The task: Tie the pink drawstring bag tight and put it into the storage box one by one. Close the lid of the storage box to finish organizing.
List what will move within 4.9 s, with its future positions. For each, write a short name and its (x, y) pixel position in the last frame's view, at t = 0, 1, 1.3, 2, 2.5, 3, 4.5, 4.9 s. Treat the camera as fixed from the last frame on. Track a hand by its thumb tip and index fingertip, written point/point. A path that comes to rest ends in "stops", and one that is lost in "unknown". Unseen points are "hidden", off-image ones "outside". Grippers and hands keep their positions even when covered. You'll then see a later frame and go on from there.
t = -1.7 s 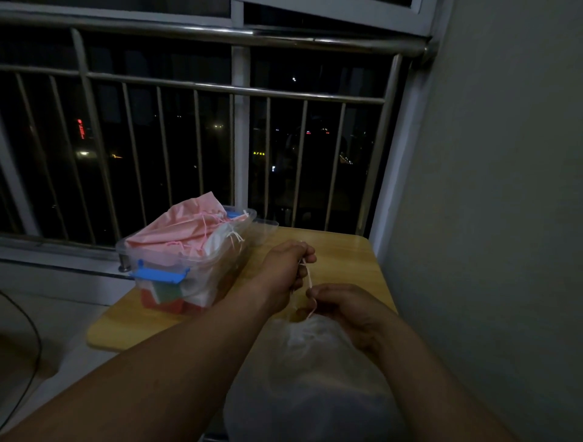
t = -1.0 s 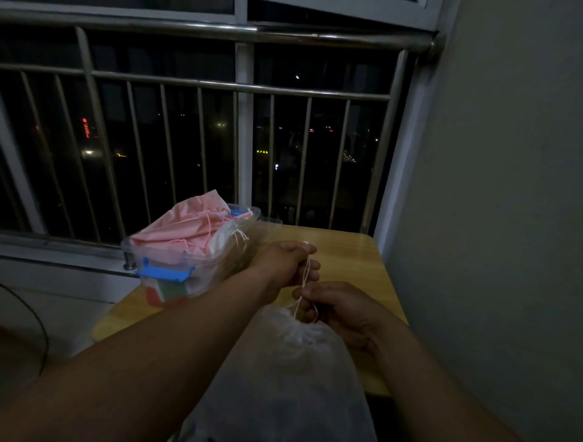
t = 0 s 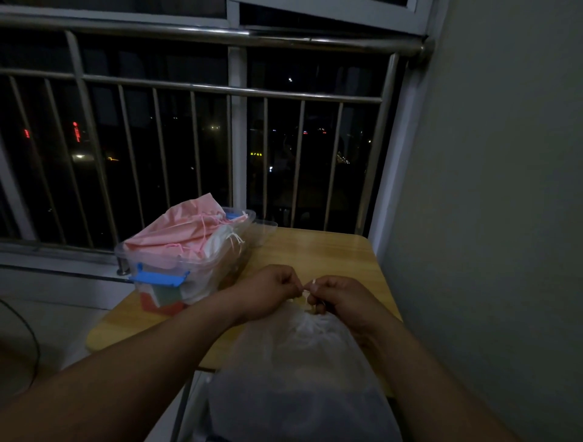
white translucent drawstring bag: (299, 381) (310, 383) (310, 379) (303, 351) (327, 332) (321, 312) (225, 197) (197, 235)
left hand: (303, 284)/(302, 294) (308, 296)/(306, 308) (295, 288)/(289, 299) (263, 260)/(267, 273) (287, 290)/(290, 300) (270, 290)/(281, 286) (188, 197)/(193, 177) (188, 211)/(171, 192)
right hand: (310, 288)/(302, 294) (306, 290)/(303, 288) (314, 283)/(310, 285) (329, 277)/(323, 285) (364, 285)/(359, 292) (371, 300)/(361, 295) (261, 160)/(259, 166) (182, 203)/(175, 208)

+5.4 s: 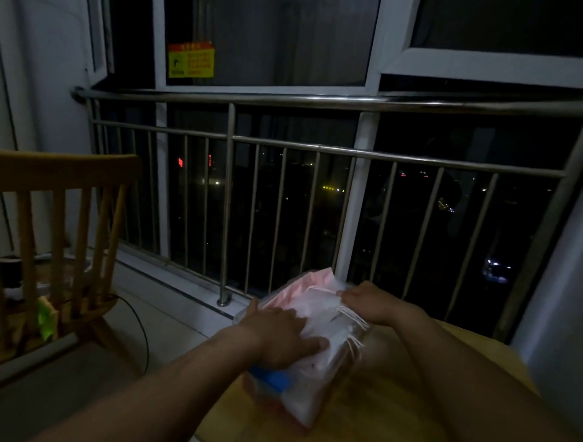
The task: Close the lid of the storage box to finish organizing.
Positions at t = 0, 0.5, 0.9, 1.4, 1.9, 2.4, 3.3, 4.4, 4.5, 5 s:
white translucent drawstring bag: (321, 333) (364, 366) (360, 370) (358, 369) (359, 377) (371, 363) (372, 348) stops
clear plastic storage box with blue latches: (301, 369) (350, 408) (354, 413) (357, 401) (361, 395) stops
clear plastic lid with blue handle: (332, 300) (332, 300) (332, 300) (332, 300) (332, 300) (340, 299) (350, 297) (380, 228) (392, 203) (401, 264)
left hand: (326, 339)/(310, 322) (346, 331)/(345, 315) (347, 354)/(343, 325) (337, 395)/(352, 339) (337, 387)/(348, 361) (352, 310)/(356, 282) (325, 297)/(327, 286) (326, 209)/(316, 188) (316, 206)/(309, 200) (323, 203)/(316, 220)
right hand: (340, 293)/(343, 306) (411, 354)/(422, 367) (361, 413)/(382, 335) (358, 400)/(369, 347) (364, 397)/(373, 369) (380, 309)/(383, 304) (367, 286)/(375, 292) (457, 231)/(465, 234) (480, 215)/(484, 221) (514, 221)/(507, 235)

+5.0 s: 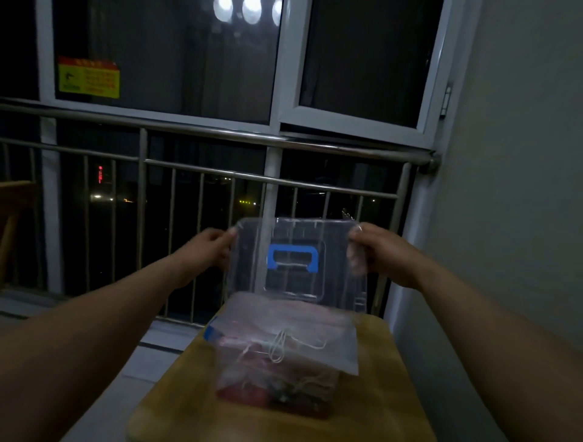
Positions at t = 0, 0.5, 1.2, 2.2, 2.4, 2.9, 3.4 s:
clear plastic storage box with blue latches: (278, 374) (278, 374) (278, 374) (278, 377) (279, 384) (277, 380) (289, 365)
clear plastic lid with blue handle: (294, 266) (286, 314) (283, 322) (281, 324) (282, 330) (281, 328) (292, 319)
left hand: (239, 228)/(234, 240) (241, 270)/(235, 287) (241, 286)/(233, 304) (239, 294)/(233, 308) (243, 304)/(233, 321) (235, 309)/(229, 313) (244, 306)/(242, 304)
right hand: (351, 233)/(348, 242) (341, 315)/(348, 306) (343, 322)/(345, 324) (333, 321)/(333, 330) (334, 326)/(335, 334) (335, 322)/(339, 327) (343, 315)/(341, 314)

